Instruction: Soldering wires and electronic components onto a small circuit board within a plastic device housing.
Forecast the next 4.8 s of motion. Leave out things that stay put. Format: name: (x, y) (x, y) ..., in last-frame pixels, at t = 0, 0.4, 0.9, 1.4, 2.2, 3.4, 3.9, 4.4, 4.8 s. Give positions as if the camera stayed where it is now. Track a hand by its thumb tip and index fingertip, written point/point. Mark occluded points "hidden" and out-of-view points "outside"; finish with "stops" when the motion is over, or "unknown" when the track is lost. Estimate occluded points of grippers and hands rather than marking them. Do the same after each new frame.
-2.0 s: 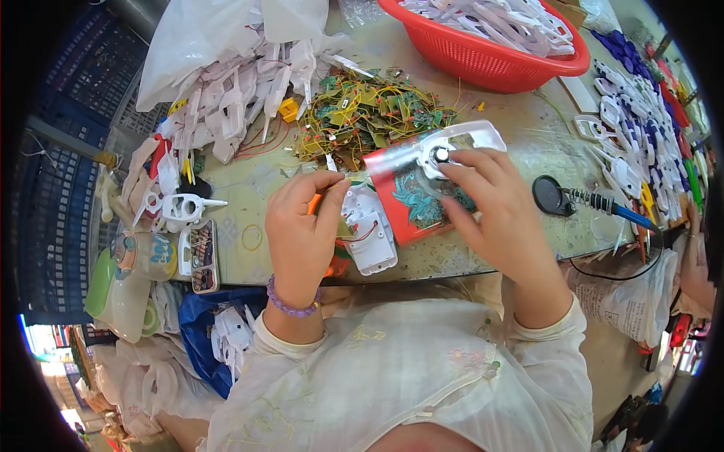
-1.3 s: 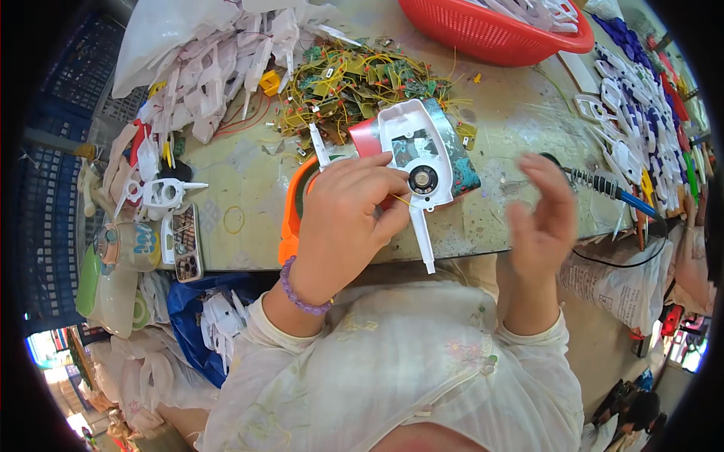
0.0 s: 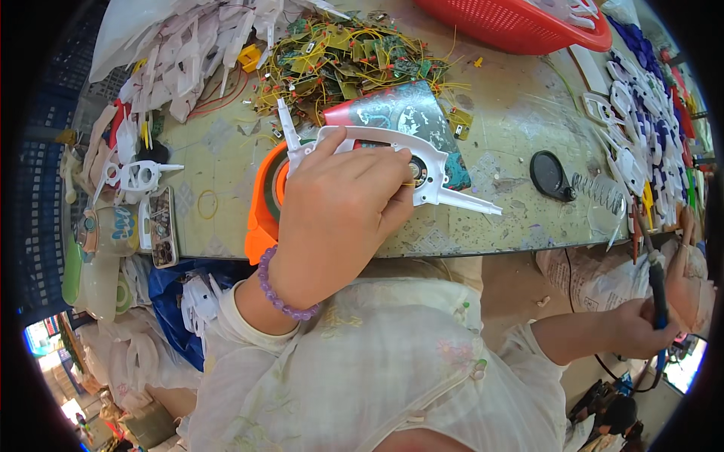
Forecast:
blue and black soldering iron: (657, 282) (530, 258) (526, 245) (539, 231) (573, 170) (507, 202) (519, 247) (512, 244) (510, 248)
white front housing with speaker: (405, 158) (408, 152) (407, 152) (408, 152) (410, 151) (387, 152) stops
right hand: (666, 324)/(660, 319) (582, 325)/(567, 278) (576, 302)/(560, 259) (605, 258)/(578, 245) (603, 249)/(590, 209) (553, 285)/(546, 226) (593, 280)/(559, 251) (587, 273)/(555, 248) (588, 280)/(557, 251)

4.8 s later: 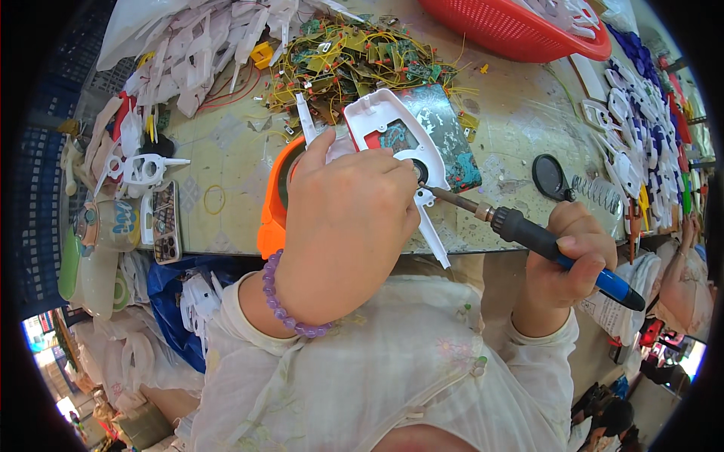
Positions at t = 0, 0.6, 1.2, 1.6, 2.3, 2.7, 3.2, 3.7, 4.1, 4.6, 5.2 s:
blue and black soldering iron: (527, 234) (519, 237) (622, 242) (638, 224) (605, 198) stops
white front housing with speaker: (403, 150) (404, 150) (397, 149) (395, 150) (388, 143) (352, 144) (335, 157) (252, 214) (185, 318) hidden hidden
white back housing with antenna: (335, 151) (335, 151) (335, 151) (335, 151) (335, 151) (335, 151) (340, 184) (274, 212) (190, 320) hidden hidden
left hand: (403, 196)/(398, 190) (403, 200)/(399, 191) (400, 197)/(397, 189) (392, 192)/(394, 176) (364, 215)/(361, 203) (316, 231)/(328, 214) (301, 142)/(296, 122) (207, 207)/(211, 169) (180, 303)/(184, 296) (171, 293)/(164, 297) (212, 69)/(202, 71)
right hand: (594, 270)/(563, 245) (564, 263)/(552, 248) (649, 288)/(636, 273) (670, 230)/(660, 227) (422, 228)/(439, 215) (411, 235)/(415, 222) (388, 253)/(370, 232) (356, 287)/(339, 289) (390, 285)/(385, 281) (396, 270)/(387, 266) (403, 274)/(392, 272)

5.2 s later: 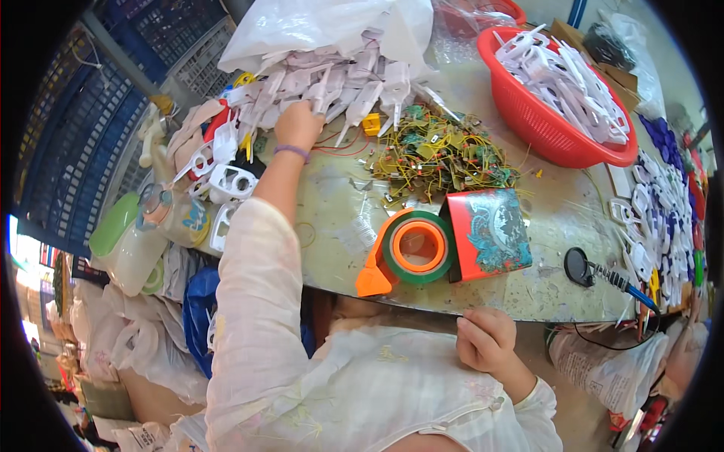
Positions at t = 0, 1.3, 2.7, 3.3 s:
small green circuit board with yellow wires: hidden hidden (508, 218) (481, 244)
left hand: (323, 117)/(311, 114) (399, 252)/(388, 207) (443, 234)/(452, 226) (435, 258)/(452, 249)
right hand: (462, 328)/(460, 322) (447, 264)/(450, 253) (518, 229)/(525, 204) (490, 243)/(489, 233)

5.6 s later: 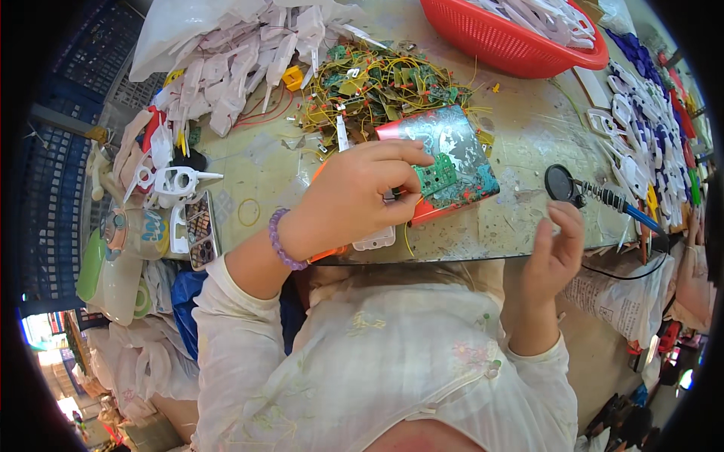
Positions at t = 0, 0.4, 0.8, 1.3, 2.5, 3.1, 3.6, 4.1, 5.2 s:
blue and black soldering iron: (613, 200) (614, 197) (668, 270) (501, 257) (507, 236) (534, 236) (490, 137) (437, 117) (516, 117)
small green circuit board with yellow wires: (434, 174) (433, 175) (434, 175) (434, 176) (435, 176) (432, 178) (429, 176) (418, 179) (433, 176)
left hand: (410, 195)/(410, 189) (404, 195)/(406, 190) (403, 197)/(406, 192) (405, 197)/(407, 192) (405, 202)/(405, 196) (404, 203)/(408, 197) (391, 216)/(400, 205) (400, 209)/(404, 197) (411, 199)/(410, 192)
right hand: (540, 222)/(551, 210) (646, 206)/(646, 201) (674, 289)/(677, 291) (544, 321)/(543, 285) (562, 262)/(558, 252) (579, 288)/(576, 268) (498, 198)/(510, 168) (429, 187)/(434, 161) (497, 177)/(526, 133)

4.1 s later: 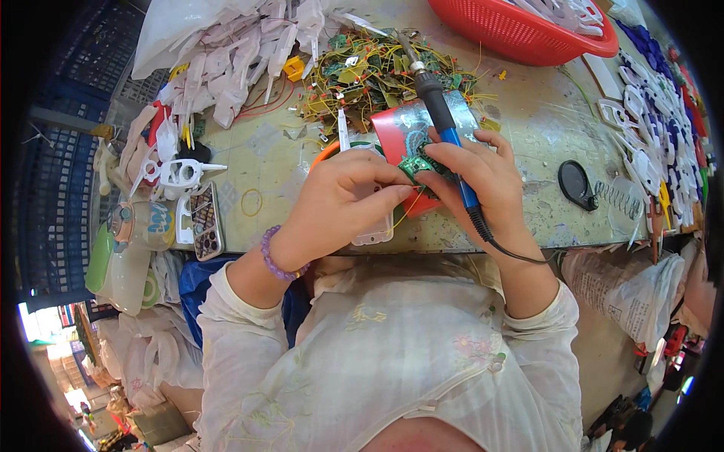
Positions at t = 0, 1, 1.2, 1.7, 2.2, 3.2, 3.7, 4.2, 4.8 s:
blue and black soldering iron: (436, 104) (520, 102) (567, 123) (579, 231) (539, 229) (545, 216) (567, 253) (675, 286) (632, 212)
small green circuit board with yellow wires: (417, 169) (433, 166) (437, 170) (431, 171) (426, 172) (425, 171) (428, 173) (421, 171) (430, 167)
left hand: (399, 200)/(403, 188) (409, 190)/(408, 183) (410, 194)/(408, 189) (410, 193)/(407, 186) (410, 193)/(408, 187) (409, 194)/(407, 186) (412, 193)/(407, 187) (405, 190)/(401, 184) (409, 187)/(405, 180)
right hand: (430, 177)/(433, 151) (500, 168)/(530, 121) (573, 205)/(589, 150) (614, 318)/(611, 262) (570, 300)/(557, 259) (557, 264)/(557, 242) (596, 315)/(587, 282) (690, 311)/(684, 301) (589, 234)/(597, 230)

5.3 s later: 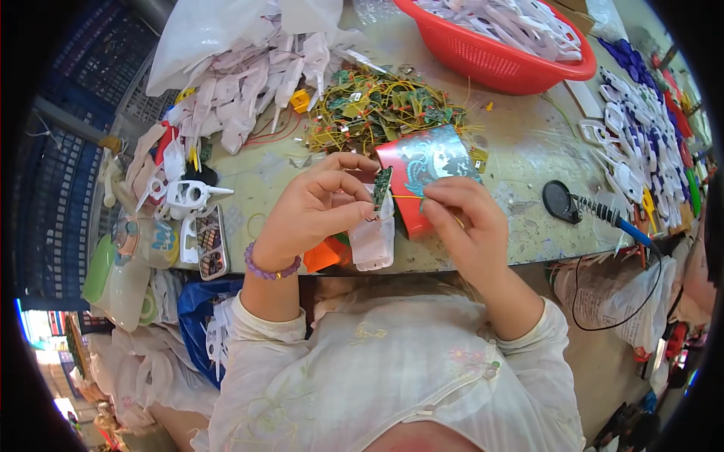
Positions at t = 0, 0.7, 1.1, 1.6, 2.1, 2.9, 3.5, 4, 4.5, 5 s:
small green circuit board with yellow wires: (381, 186) (346, 189) (337, 191) hidden hidden hidden hidden hidden hidden hidden
white front housing with speaker: hidden hidden hidden hidden hidden (437, 192) (441, 184) (444, 154) (426, 170) (424, 174)
left hand: (369, 208)/(370, 204) (353, 206)/(349, 160) (353, 209)/(337, 160) (349, 192)/(349, 174) (344, 194)/(346, 182) (404, 201)/(401, 196) (340, 177)/(337, 170) (330, 186)/(327, 177) (419, 200)/(417, 193) (422, 204)/(418, 199)
right hand: (428, 209)/(428, 192) (390, 240)/(379, 215) (390, 208)/(380, 190) (360, 183)/(351, 161) (516, 35)/(518, 31) (456, 249)/(468, 229) (514, 205)/(513, 184) (442, 206)/(456, 179) (456, 220)/(452, 176) (523, 200)/(541, 157)

